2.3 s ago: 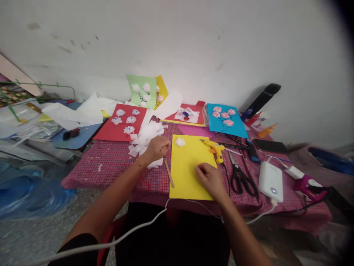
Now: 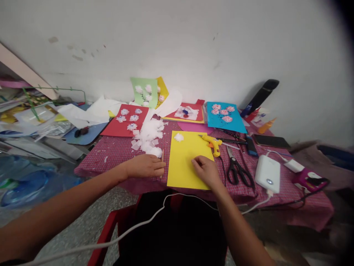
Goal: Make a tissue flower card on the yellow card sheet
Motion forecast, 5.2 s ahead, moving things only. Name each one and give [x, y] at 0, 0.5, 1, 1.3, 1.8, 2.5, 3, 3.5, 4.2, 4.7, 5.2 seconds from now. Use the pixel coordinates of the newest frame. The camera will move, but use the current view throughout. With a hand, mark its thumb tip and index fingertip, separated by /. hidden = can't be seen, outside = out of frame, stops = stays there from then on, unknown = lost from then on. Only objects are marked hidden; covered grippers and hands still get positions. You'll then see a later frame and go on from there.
wooden craft stick: [163, 158] [163, 151] [163, 145] [167, 141] [162, 129] [160, 122] [161, 119] [163, 114] [167, 117] [185, 130] [188, 136]
yellow hot glue gun: [212, 143] [212, 143] [212, 143] [212, 143] [212, 143] [212, 143] [212, 143] [211, 142] [220, 140] [218, 139] [220, 142]
right hand: [194, 161]/[195, 166] [193, 161]/[194, 165] [193, 160]/[194, 165] [193, 160]/[194, 165] [193, 160]/[194, 165] [193, 160]/[194, 164] [193, 160]/[194, 164] [214, 148]/[217, 148] [222, 145]/[227, 143] [221, 146]/[226, 144] [205, 146]/[203, 140]

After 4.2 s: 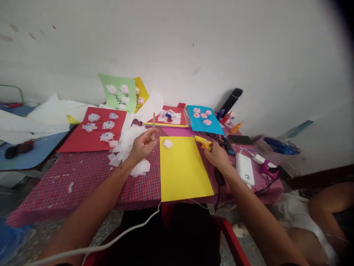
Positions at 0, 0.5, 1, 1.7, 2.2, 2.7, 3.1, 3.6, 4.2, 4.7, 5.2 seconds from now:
wooden craft stick: [154, 125] [175, 139] [178, 145] [185, 153] [189, 156] [189, 167] [190, 167] [167, 149] [151, 142] [148, 147] [145, 159]
left hand: [157, 142]/[159, 131] [170, 169]/[180, 146] [171, 171]/[182, 151] [162, 154]/[163, 135] [163, 158]/[163, 137] [163, 158]/[163, 138] [162, 155]/[164, 141] [166, 148]/[167, 149] [156, 141]/[150, 147] [154, 146]/[151, 147] [153, 151]/[151, 150]
right hand: [207, 149]/[211, 145] [207, 150]/[210, 147] [195, 153]/[192, 146] [185, 160]/[181, 154] [188, 163]/[184, 156] [188, 172]/[182, 167] [186, 174]/[184, 164] [160, 172]/[161, 149] [213, 140]/[210, 140] [216, 139]/[216, 138] [218, 145]/[218, 145]

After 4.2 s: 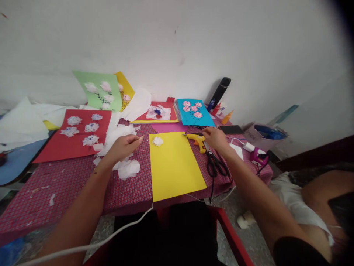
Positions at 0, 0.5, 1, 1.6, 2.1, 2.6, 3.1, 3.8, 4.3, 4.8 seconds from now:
wooden craft stick: [138, 142] [135, 148] [134, 160] [133, 160] [139, 147] [146, 138] [143, 144] stops
black marker pen: hidden [204, 129] [206, 134] [182, 164] [190, 158] [189, 163] [193, 162] [179, 160] [184, 158] [182, 156]
left hand: [143, 141]/[138, 147] [142, 146]/[139, 147] [141, 151]/[139, 151] [139, 149]/[139, 148] [142, 148]/[140, 146] [150, 137]/[147, 138] [161, 154]/[161, 153] [167, 165]/[163, 168] stops
right hand: [203, 134]/[200, 133] [207, 132]/[207, 131] [208, 139]/[209, 138] [177, 170]/[178, 162] [187, 160]/[185, 156] [185, 162]/[183, 163] [186, 161]/[186, 159] [176, 158]/[175, 161] [179, 156]/[179, 159] [178, 153]/[177, 157]

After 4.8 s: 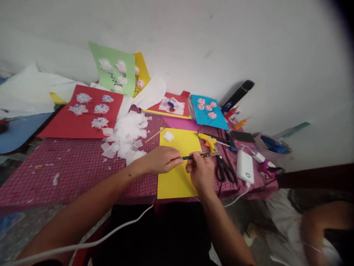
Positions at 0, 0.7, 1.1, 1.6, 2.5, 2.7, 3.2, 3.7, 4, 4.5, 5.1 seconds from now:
black marker pen: [198, 156] [177, 178] [180, 190] [189, 172] [180, 182] [178, 187] [220, 159] [202, 155] [202, 155] [203, 156] [240, 160]
left hand: [184, 162]/[175, 165] [184, 152]/[181, 160] [165, 128]/[164, 134] [176, 144]/[173, 145] [180, 155]/[173, 157] [181, 158]/[176, 160] [180, 152]/[180, 152] [185, 162]/[175, 167] [184, 162]/[174, 166] [185, 162]/[176, 167] [181, 156]/[174, 161]
right hand: [195, 153]/[192, 156] [172, 172]/[178, 179] [175, 187]/[182, 197] [186, 166]/[186, 177] [173, 173]/[181, 183] [172, 176]/[179, 187] [218, 154]/[215, 157] [196, 152]/[194, 157] [198, 152]/[195, 155] [197, 154]/[194, 158] [242, 155]/[237, 160]

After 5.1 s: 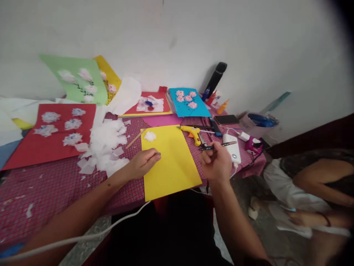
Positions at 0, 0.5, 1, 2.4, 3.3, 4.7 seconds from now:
black marker pen: [217, 146] [200, 151] [174, 141] [182, 141] [175, 142] [172, 142]
left hand: [161, 156]/[156, 162] [144, 147]/[138, 153] [144, 151]/[140, 155] stops
right hand: [217, 141]/[215, 147] [199, 148]/[197, 148] [167, 142]/[165, 141] [174, 141]/[174, 142] [168, 142]/[166, 142] [167, 144]/[164, 143]

